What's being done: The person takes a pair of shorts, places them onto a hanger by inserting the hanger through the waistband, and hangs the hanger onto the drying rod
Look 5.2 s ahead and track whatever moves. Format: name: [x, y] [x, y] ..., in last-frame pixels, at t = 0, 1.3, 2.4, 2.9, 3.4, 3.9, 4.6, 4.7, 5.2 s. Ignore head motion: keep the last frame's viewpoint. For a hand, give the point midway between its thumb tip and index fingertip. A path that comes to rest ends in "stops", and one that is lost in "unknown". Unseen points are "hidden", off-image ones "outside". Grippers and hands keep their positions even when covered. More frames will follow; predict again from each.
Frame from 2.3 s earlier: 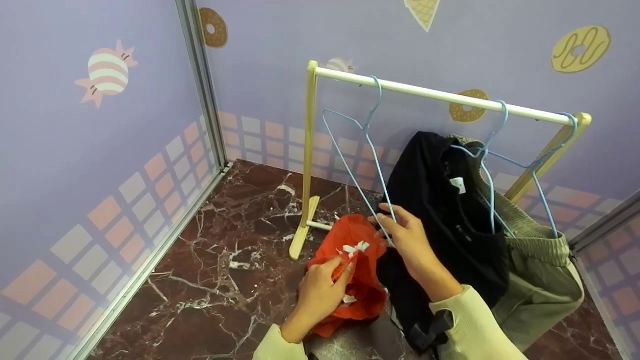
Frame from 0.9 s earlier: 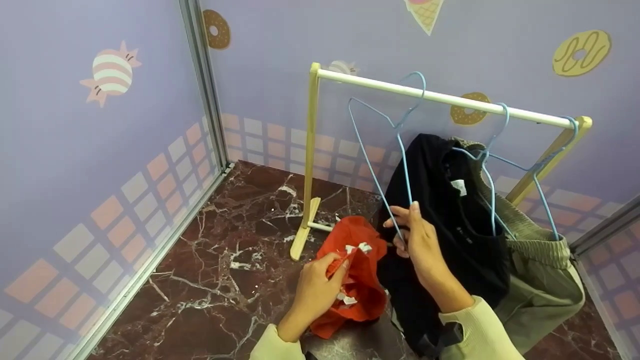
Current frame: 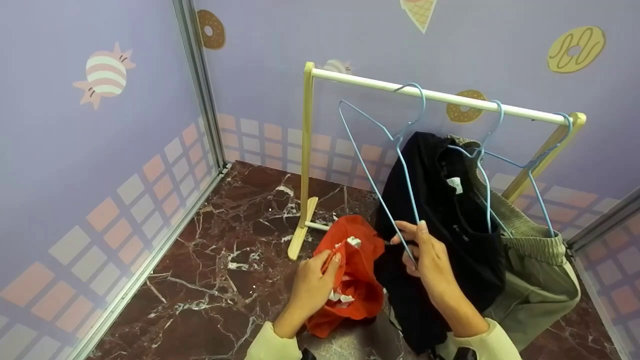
blue wire hanger: [390, 172] [394, 201] [399, 232] [401, 247] [394, 265] [396, 267] [390, 277] [388, 278] [380, 280]
left hand: [333, 258] [322, 241] [312, 233] [306, 229] [303, 229] [303, 230] [300, 229] [301, 230] [309, 233]
right hand: [404, 219] [419, 256] [439, 289] [447, 302] [449, 313] [457, 315] [459, 318] [458, 318] [449, 319]

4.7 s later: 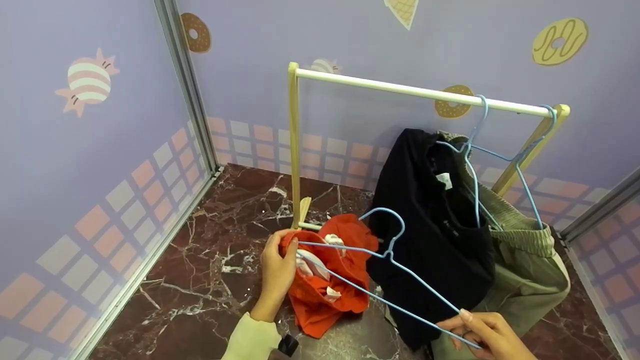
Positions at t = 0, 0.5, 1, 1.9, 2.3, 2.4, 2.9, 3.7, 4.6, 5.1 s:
blue wire hanger: [380, 276] [372, 278] [370, 279] [355, 282] [352, 282] [351, 282] [346, 283] [342, 280] [338, 279] [334, 273]
left hand: [293, 231] [300, 234] [306, 237] [316, 250] [316, 251] [316, 251] [321, 253] [338, 261] [330, 256] [321, 254]
right hand: [449, 314] [441, 315] [440, 315] [424, 315] [418, 314] [416, 314] [410, 313] [403, 311] [407, 311] [403, 303]

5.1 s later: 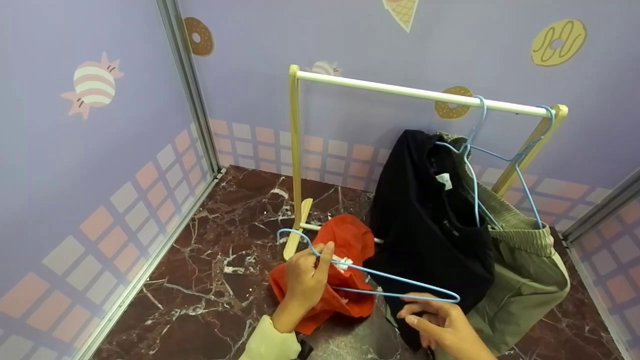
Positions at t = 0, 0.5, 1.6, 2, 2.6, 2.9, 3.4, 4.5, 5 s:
orange shorts: [337, 276] [337, 277] [336, 290] [341, 295] [341, 298] [344, 301] [351, 306] [359, 310] [361, 310]
left hand: [322, 254] [322, 255] [323, 257] [321, 254] [302, 250] [300, 251] [300, 256] [313, 269] [320, 278]
right hand: [404, 303] [386, 294] [370, 298] [377, 301] [395, 289] [408, 284] [427, 281] [442, 278] [442, 278]

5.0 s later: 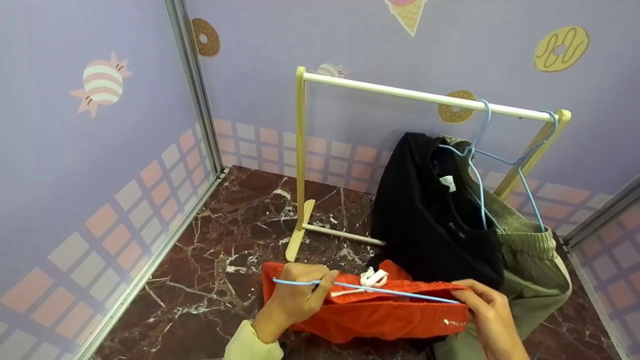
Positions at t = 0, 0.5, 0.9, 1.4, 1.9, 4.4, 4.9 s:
blue wire hanger: [338, 285] [342, 287] [342, 283] [335, 276] [333, 276] [363, 274] [368, 278]
left hand: [324, 278] [332, 282] [333, 277] [327, 269] [322, 267] [306, 255] [310, 255]
right hand: [445, 280] [449, 280] [437, 278] [424, 294] [419, 306] unknown

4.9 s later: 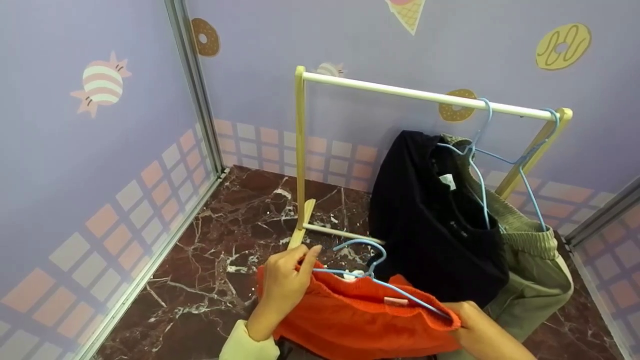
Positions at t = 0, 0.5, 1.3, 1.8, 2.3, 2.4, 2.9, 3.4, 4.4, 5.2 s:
orange shorts: [358, 318] [356, 320] [364, 317] [361, 322] [364, 319] [364, 319] [368, 320] [375, 314] [402, 267] [403, 228]
blue wire hanger: [368, 278] [376, 282] [385, 277] [386, 281] [392, 278] [394, 277] [388, 272] [408, 259] [446, 201] [442, 160]
left hand: [310, 255] [317, 258] [310, 255] [310, 256] [310, 255] [307, 254] [305, 247] [305, 236] [330, 258] [345, 268]

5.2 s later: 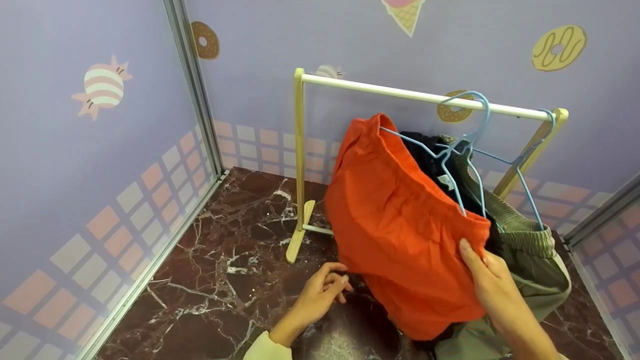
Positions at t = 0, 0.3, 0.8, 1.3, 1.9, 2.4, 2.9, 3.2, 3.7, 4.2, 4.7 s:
orange shorts: [402, 228] [399, 220] [385, 213] [371, 208] [358, 209] [347, 210] [349, 213] stops
blue wire hanger: [440, 160] [431, 150] [411, 141] [393, 138] [372, 139] [358, 141] stops
black shorts: [435, 170] [435, 170] [435, 170] [435, 170] [435, 170] [435, 170] [435, 170] [435, 170] [435, 170] [437, 230] hidden
left hand: [345, 268] [346, 273] [347, 276] [348, 277] [347, 280] [347, 281] [348, 281] stops
right hand: [451, 241] [440, 225] [421, 210] [400, 203] [380, 202] [368, 204] [384, 216] [438, 215] [486, 225] [476, 228] unknown

